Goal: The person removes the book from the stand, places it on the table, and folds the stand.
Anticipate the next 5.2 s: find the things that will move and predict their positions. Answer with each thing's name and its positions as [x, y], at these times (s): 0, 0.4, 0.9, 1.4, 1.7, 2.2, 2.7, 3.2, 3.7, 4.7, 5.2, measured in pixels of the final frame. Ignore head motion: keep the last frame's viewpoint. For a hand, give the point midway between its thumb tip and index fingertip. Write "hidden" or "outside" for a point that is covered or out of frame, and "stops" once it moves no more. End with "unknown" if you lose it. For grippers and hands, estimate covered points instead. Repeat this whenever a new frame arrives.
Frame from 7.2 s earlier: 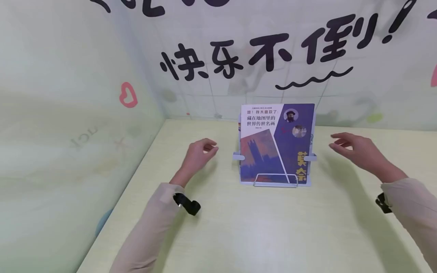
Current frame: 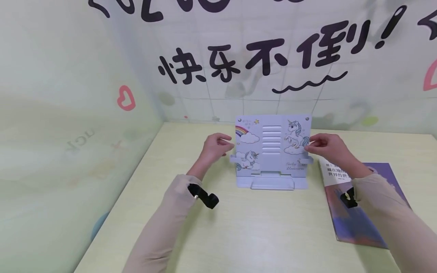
light blue unicorn book stand: [272, 152] [272, 152] [268, 152] [266, 153] [265, 154] [261, 155] [262, 156] [261, 156] [262, 156] [260, 159] [263, 163]
left hand: [226, 142] [233, 139] [231, 145] [234, 151] [233, 154] [232, 157] [232, 157] [232, 157] [232, 156] [241, 167] [252, 178]
right hand: [300, 144] [300, 144] [294, 140] [288, 135] [284, 133] [279, 132] [287, 140] [277, 171] [274, 173] [278, 170] [282, 166]

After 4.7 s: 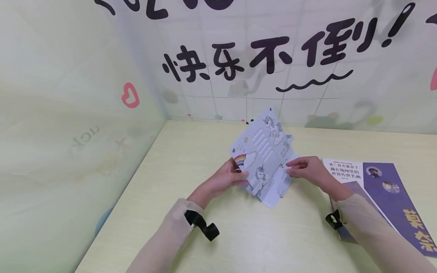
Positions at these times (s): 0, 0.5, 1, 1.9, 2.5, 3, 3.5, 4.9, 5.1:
light blue unicorn book stand: [264, 158] [267, 162] [267, 163] [267, 162] [278, 163] [285, 163] stops
left hand: [244, 165] [255, 177] [261, 177] [245, 137] [264, 132] [283, 130] [289, 129] [262, 173] [263, 175]
right hand: [282, 169] [285, 165] [286, 162] [261, 186] [272, 182] [284, 181] [291, 180] stops

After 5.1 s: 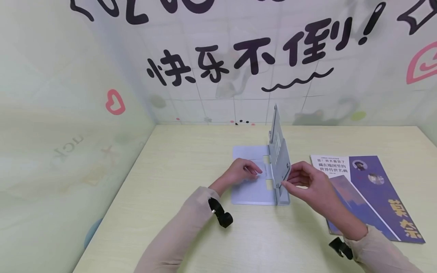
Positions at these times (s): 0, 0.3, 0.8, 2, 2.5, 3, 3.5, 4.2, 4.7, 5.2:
light blue unicorn book stand: [274, 163] [275, 163] [275, 163] [272, 162] [262, 161] [251, 161] [249, 164] [247, 169] stops
left hand: [253, 175] [253, 178] [252, 178] [267, 132] [248, 135] [226, 144] [214, 154] [208, 167] [207, 172] [207, 173]
right hand: [278, 179] [278, 179] [278, 179] [271, 179] [258, 181] [242, 185] [232, 190] [226, 197] stops

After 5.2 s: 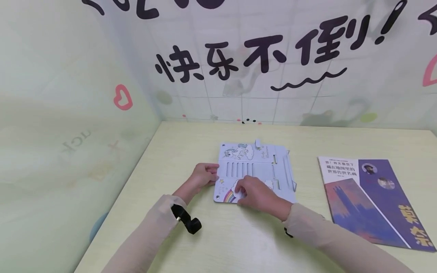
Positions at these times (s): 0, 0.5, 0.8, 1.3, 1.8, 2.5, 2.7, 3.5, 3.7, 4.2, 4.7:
left hand: [213, 171] [213, 171] [213, 172] [213, 172] [213, 172] [213, 172] [213, 172] [213, 172] [212, 172] [212, 172] [215, 160]
right hand: [232, 198] [263, 179] [286, 176] [288, 183] [286, 183] [281, 184] [281, 184] [275, 187] [273, 188] [273, 188] [273, 195]

